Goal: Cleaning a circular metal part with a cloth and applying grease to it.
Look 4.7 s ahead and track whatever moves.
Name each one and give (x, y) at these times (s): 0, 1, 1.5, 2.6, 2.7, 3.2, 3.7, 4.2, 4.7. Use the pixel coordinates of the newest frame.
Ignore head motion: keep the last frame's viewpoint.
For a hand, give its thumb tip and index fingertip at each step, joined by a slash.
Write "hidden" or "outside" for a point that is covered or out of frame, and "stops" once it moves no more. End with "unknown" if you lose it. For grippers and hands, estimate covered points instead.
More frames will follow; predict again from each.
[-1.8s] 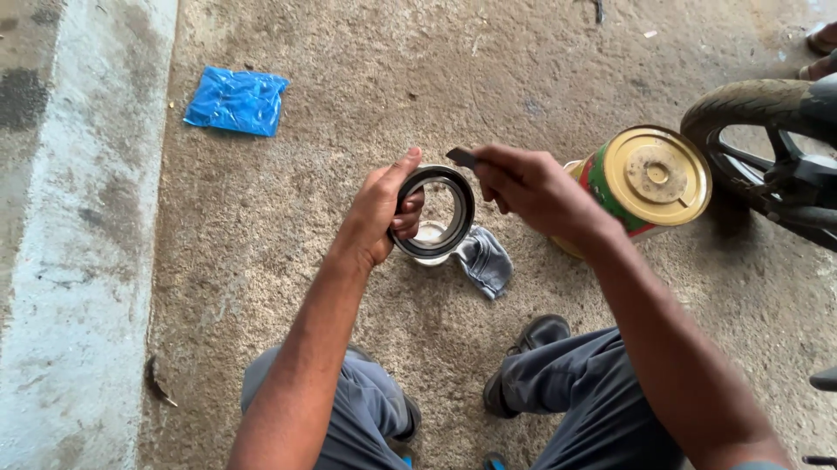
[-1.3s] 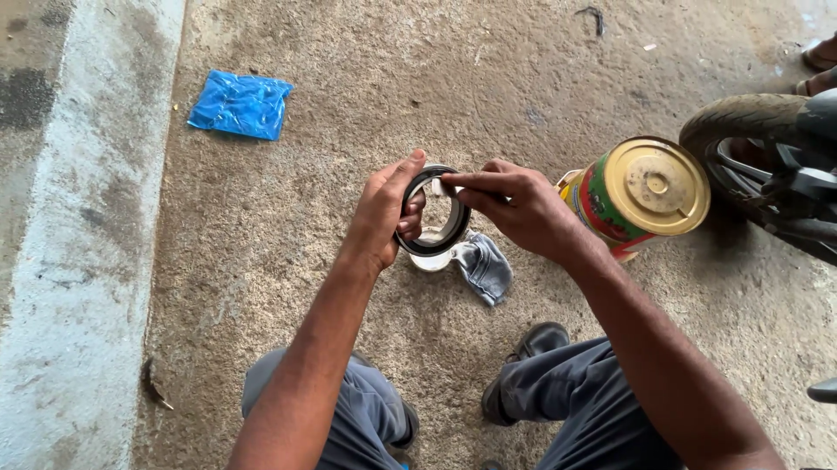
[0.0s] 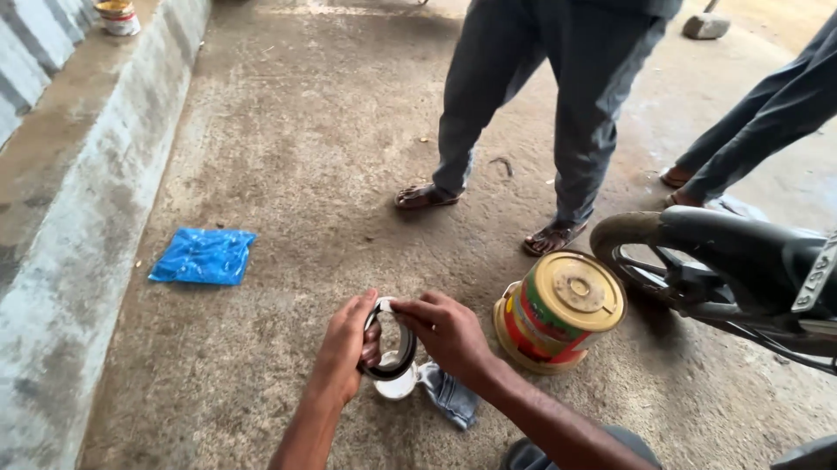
steel ball bearing: (388, 338) (385, 330) (389, 335) (386, 358) (387, 358) (381, 302) (386, 309) (360, 300) (348, 294)
flat metal blade: (388, 307) (388, 301) (397, 306) (452, 322) (450, 325) (452, 289) (444, 299) (399, 290) (371, 323)
left hand: (370, 293)/(379, 307) (365, 281)/(380, 298) (363, 286)/(373, 302) (387, 296)/(386, 331) (389, 296)/(388, 334) (361, 282)/(372, 283) (342, 278)/(380, 298) (325, 280)/(351, 285) (305, 288)/(335, 292)
right hand: (402, 324)/(397, 307) (397, 316)/(388, 300) (402, 311)/(394, 295) (428, 315)/(423, 322) (426, 317)/(426, 327) (434, 263)/(430, 268) (418, 296)/(415, 288) (396, 313)/(402, 300) (377, 334)/(383, 335)

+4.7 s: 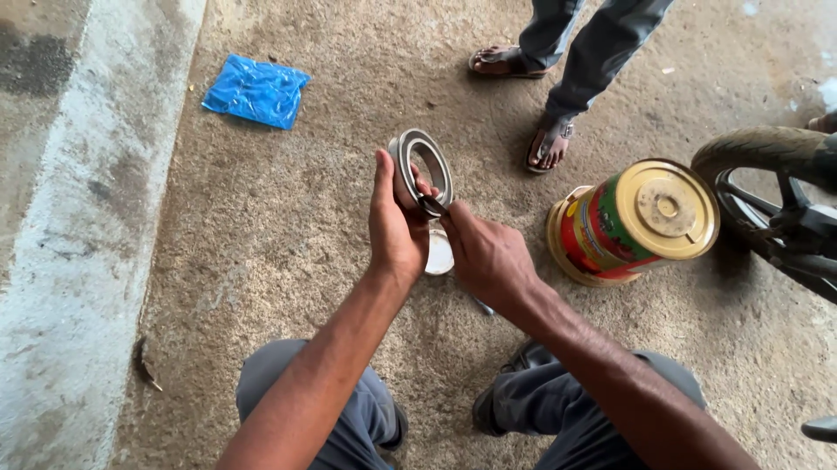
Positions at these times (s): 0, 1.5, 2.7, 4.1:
steel ball bearing: (421, 174) (455, 196) (448, 204) (456, 212)
left hand: (375, 156)/(407, 168) (413, 168)/(445, 183) (414, 166)/(444, 193) (419, 170)/(450, 193)
right hand: (444, 225)/(449, 227) (452, 228)/(450, 244) (450, 217)/(446, 248) (446, 219)/(444, 240)

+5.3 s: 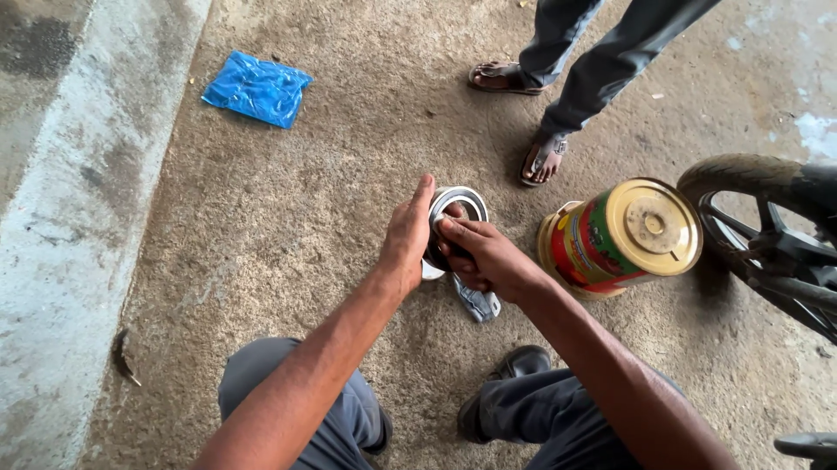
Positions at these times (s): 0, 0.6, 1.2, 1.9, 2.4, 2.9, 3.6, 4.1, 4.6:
steel ball bearing: (458, 222) (458, 199) (461, 215) (465, 187) (462, 219) (452, 221) (462, 217) (451, 211) (448, 204)
flat metal blade: (442, 232) (470, 246) (480, 248) (493, 250) (463, 208) (458, 206) (459, 202) (447, 217) (438, 217)
left hand: (422, 177)/(455, 213) (433, 192)/(454, 208) (418, 179)/(446, 217) (440, 177)/(456, 219) (421, 182)/(444, 211) (420, 176)/(444, 203) (429, 175)/(445, 202) (433, 180)/(439, 199) (416, 171)/(441, 189)
right hand: (450, 219)/(448, 250) (474, 193)/(463, 219) (458, 203)/(453, 233) (483, 189)/(474, 220) (470, 197)/(462, 227) (463, 200)/(461, 229) (456, 210)/(450, 222) (461, 213)/(459, 234) (440, 224)/(438, 243)

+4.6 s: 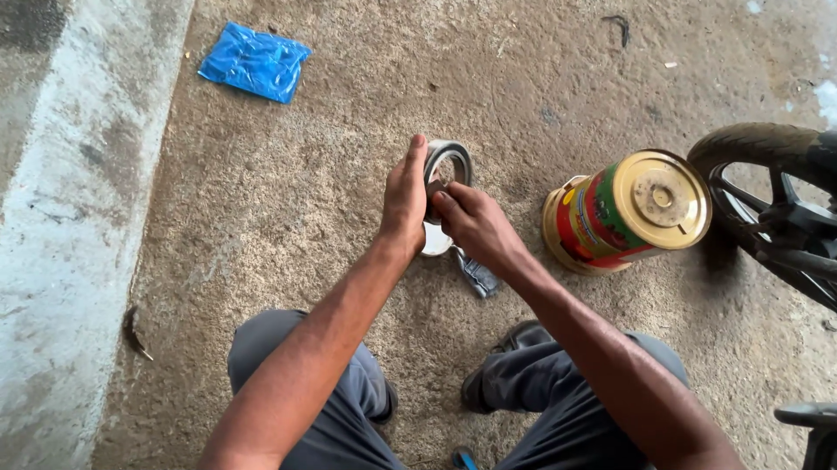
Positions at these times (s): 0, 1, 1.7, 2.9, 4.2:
steel ball bearing: (447, 179) (454, 181) (457, 194) (452, 193) (438, 186)
flat metal blade: (437, 192) (441, 199) (443, 197) hidden (472, 204)
left hand: (415, 144)/(440, 164) (408, 142)/(441, 176) (415, 144)/(447, 178) (420, 144)/(446, 181) (439, 155)/(444, 172)
right hand: (439, 198)/(438, 218) (445, 190)/(446, 222) (446, 188)/(446, 220) (446, 193)/(446, 214) (449, 188)/(443, 187)

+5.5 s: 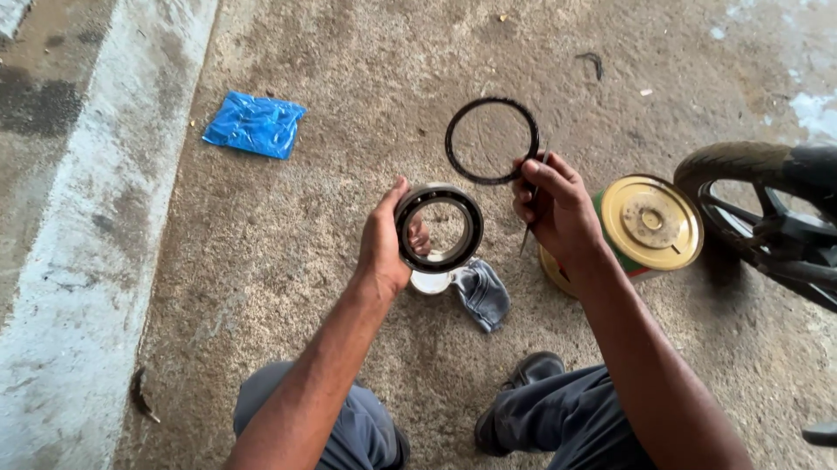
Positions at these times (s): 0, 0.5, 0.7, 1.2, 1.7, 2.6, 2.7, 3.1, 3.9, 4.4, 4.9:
steel ball bearing: (439, 228) (429, 219) (429, 217) (417, 254) (449, 239) (420, 235) stops
thin black seal ring: (492, 141) (490, 141) (482, 144) (480, 172) (525, 192) (493, 162) (483, 167) (438, 140) (428, 153) (414, 121) (450, 129)
flat metal blade: (534, 206) (528, 208) (525, 201) (512, 178) (560, 202) (541, 209) (535, 213) (503, 208) (483, 205) (472, 203) (517, 165)
small round white container: (432, 278) (432, 278) (432, 278) (432, 278) (432, 278) (432, 278) (432, 278) (432, 278) (399, 292) (393, 241) (393, 241)
left hand: (401, 183)/(418, 199) (398, 181)/(411, 196) (394, 182)/(404, 193) (409, 228)/(408, 235) (427, 229)/(434, 234) (457, 121)/(471, 137) (455, 130)/(463, 139) (401, 133)/(412, 139) (403, 144)/(413, 149) (383, 130)/(390, 129) (408, 137)/(417, 137)
right hand: (534, 166)/(524, 165) (525, 164)/(517, 162) (516, 166)/(509, 165) (497, 190)/(500, 195) (545, 209)/(544, 216) (525, 182)/(521, 182) (516, 181)/(511, 184) (478, 181)/(484, 194) (406, 275)/(412, 269) (455, 173)/(450, 176) (504, 143)/(499, 141)

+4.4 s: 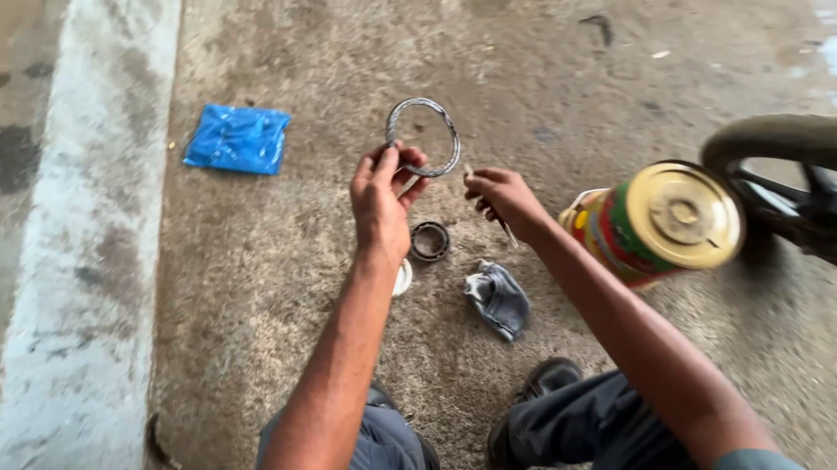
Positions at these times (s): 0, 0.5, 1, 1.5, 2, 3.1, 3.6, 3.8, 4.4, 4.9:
thin black seal ring: (424, 137) (465, 144) (489, 171) (480, 201) (477, 208) (452, 176) (464, 176) (464, 183) (485, 180) (492, 177)
flat metal blade: (492, 209) (544, 177) (551, 186) (540, 195) (537, 197) (550, 156) (516, 144) (545, 139) (573, 131) (582, 138)
left hand: (390, 151)/(397, 148) (419, 159)/(430, 157) (443, 162)/(444, 149) (457, 170)/(466, 172) (455, 173)/(463, 176) (419, 158)/(425, 158) (427, 165)/(436, 158) (432, 166)/(439, 163) (444, 174)/(450, 168) (452, 175)/(461, 170)
right hand: (470, 179)/(464, 180) (528, 155)/(521, 150) (534, 158)/(531, 155) (518, 178)/(507, 175) (514, 187)/(503, 180) (555, 153)/(542, 118) (543, 147)/(537, 130) (553, 144)/(550, 128) (549, 142)/(547, 144) (557, 142)/(558, 145)

